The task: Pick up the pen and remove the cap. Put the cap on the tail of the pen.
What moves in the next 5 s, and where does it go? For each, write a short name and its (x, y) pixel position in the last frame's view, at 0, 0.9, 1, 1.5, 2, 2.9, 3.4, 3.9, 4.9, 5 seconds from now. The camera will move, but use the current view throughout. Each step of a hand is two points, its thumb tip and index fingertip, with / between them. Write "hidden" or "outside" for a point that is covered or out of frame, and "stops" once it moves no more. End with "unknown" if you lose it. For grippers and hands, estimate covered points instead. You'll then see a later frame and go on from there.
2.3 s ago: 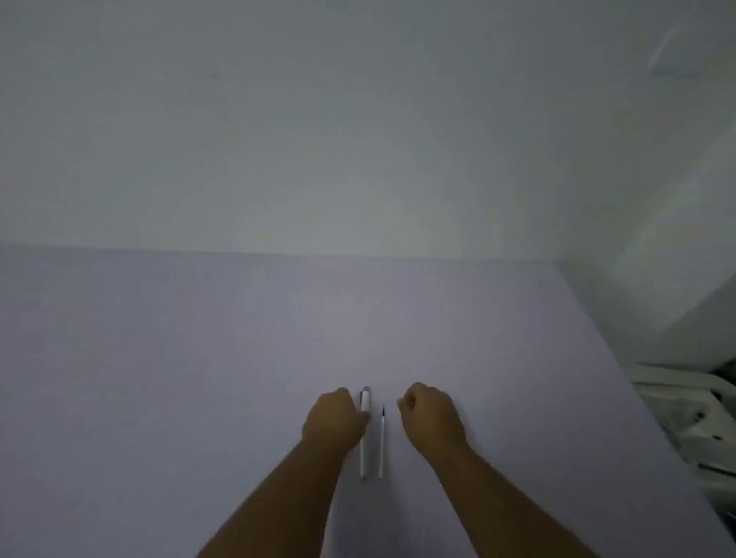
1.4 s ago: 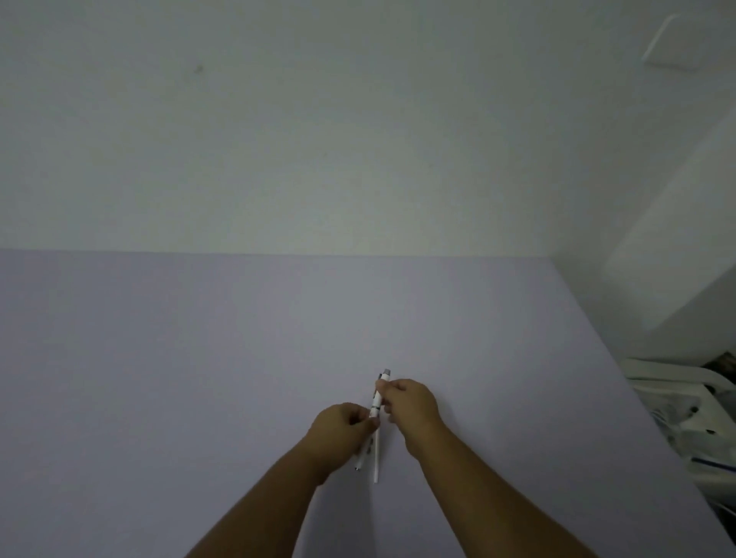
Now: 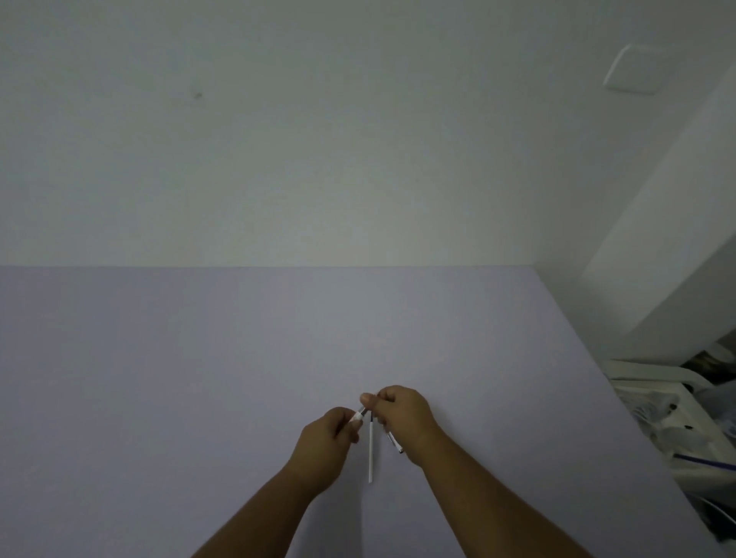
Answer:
silver pen tip section: (365, 410) (376, 402) (371, 406) (378, 406) (372, 407) (370, 408) (398, 368) (408, 422) (409, 442) (409, 442)
clear refill with dark ink: hidden hidden hidden hidden hidden hidden (374, 390) (364, 403) (378, 401) (379, 400)
left hand: (356, 413)/(362, 426) (356, 405)/(364, 416) (356, 404)/(364, 416) (362, 408)/(365, 420) (360, 408)/(363, 421) (358, 408)/(361, 420) (353, 402)/(365, 403) (346, 415)/(358, 418) (363, 413)/(374, 415) (364, 412)/(376, 415)
right hand: (361, 394)/(368, 410) (368, 398)/(366, 397) (365, 390)/(370, 402) (374, 399)/(371, 394) (366, 389)/(370, 402) (366, 392)/(367, 402) (396, 366)/(402, 356) (411, 426)/(410, 424) (380, 407)/(376, 406) (382, 402)/(379, 402)

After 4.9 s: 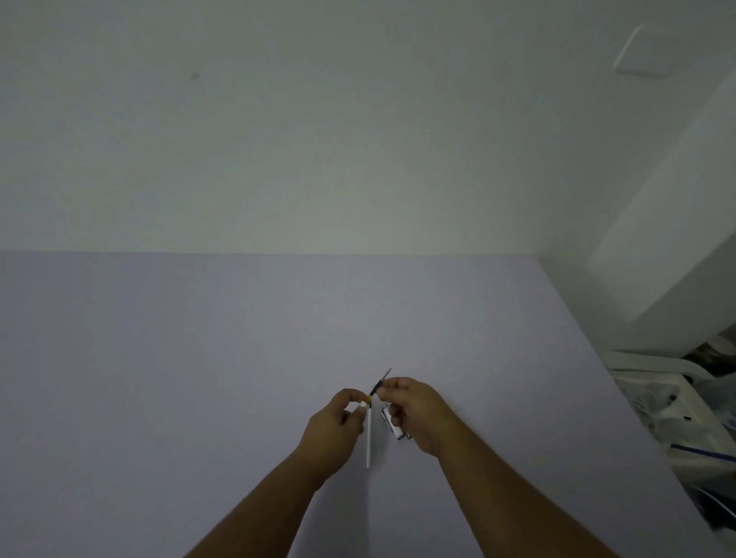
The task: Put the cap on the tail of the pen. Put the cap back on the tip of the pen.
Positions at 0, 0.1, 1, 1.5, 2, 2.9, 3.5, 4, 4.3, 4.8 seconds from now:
white pen barrel: (360, 407) (362, 406) (353, 412) (334, 410) (331, 426) (364, 419) stops
silver pen tip section: (407, 434) (407, 434) (407, 434) hidden hidden hidden (403, 419) (401, 386) (393, 370) (384, 384)
white pen refill: (369, 436) (369, 436) (369, 436) (368, 434) (361, 396) (375, 407) (366, 406) stops
clear refill with dark ink: (376, 388) (378, 387) (418, 431) hidden hidden hidden (425, 456) stops
left hand: (361, 399)/(372, 401) (362, 398)/(374, 402) (351, 412)/(362, 409) (333, 412)/(341, 407) (334, 425)/(339, 421) (367, 418)/(370, 407) (359, 424)/(366, 413) stops
right hand: (378, 394)/(374, 393) (380, 389)/(378, 389) (413, 418)/(421, 430) (365, 415)/(370, 420) (366, 389)/(367, 392) (373, 391)/(376, 400) (406, 409)/(414, 415) (402, 390)/(402, 400) (392, 367)/(389, 369) (384, 382)/(383, 379)

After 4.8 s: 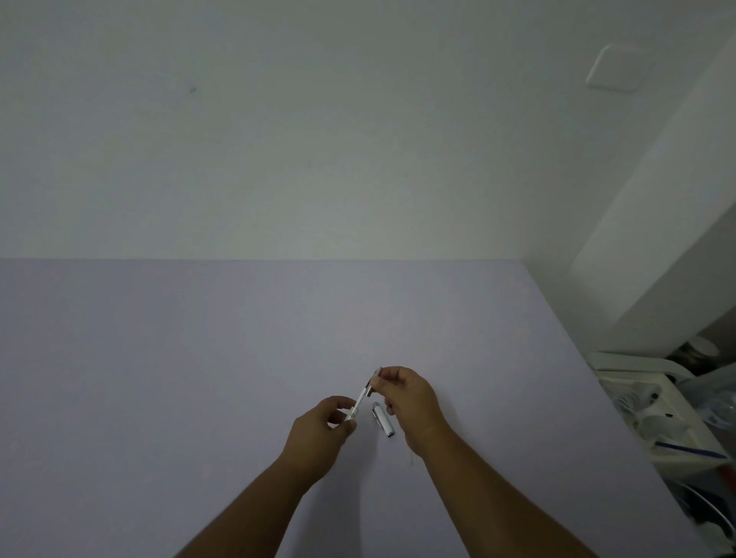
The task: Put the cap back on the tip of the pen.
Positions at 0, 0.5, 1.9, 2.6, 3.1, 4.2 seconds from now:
silver pen tip section: (374, 381) (391, 364) (374, 394) (371, 396) (374, 390) (371, 400)
left hand: (351, 417)/(356, 404) (354, 416)/(359, 406) (361, 409)/(363, 408) stops
right hand: (374, 379)/(373, 377) (392, 361)/(392, 360) (363, 380)/(368, 390) (358, 374)/(371, 393) (364, 385)/(364, 388) (358, 382)/(378, 404)

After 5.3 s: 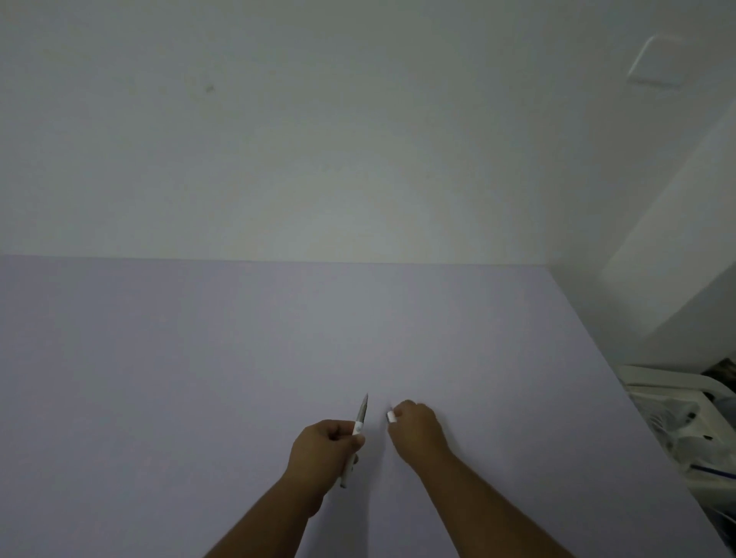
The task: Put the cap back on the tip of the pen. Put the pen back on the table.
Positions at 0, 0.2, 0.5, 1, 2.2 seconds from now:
white pen cap with clip: (392, 416) (394, 375) (384, 383) (378, 403) (365, 415)
clear refill with dark ink: (434, 478) (434, 478) (434, 478) (434, 478) (395, 430)
right hand: (391, 411)/(395, 416) (389, 371)/(386, 380) (378, 382)/(379, 384) (370, 401)/(371, 402) (401, 441)/(400, 441)

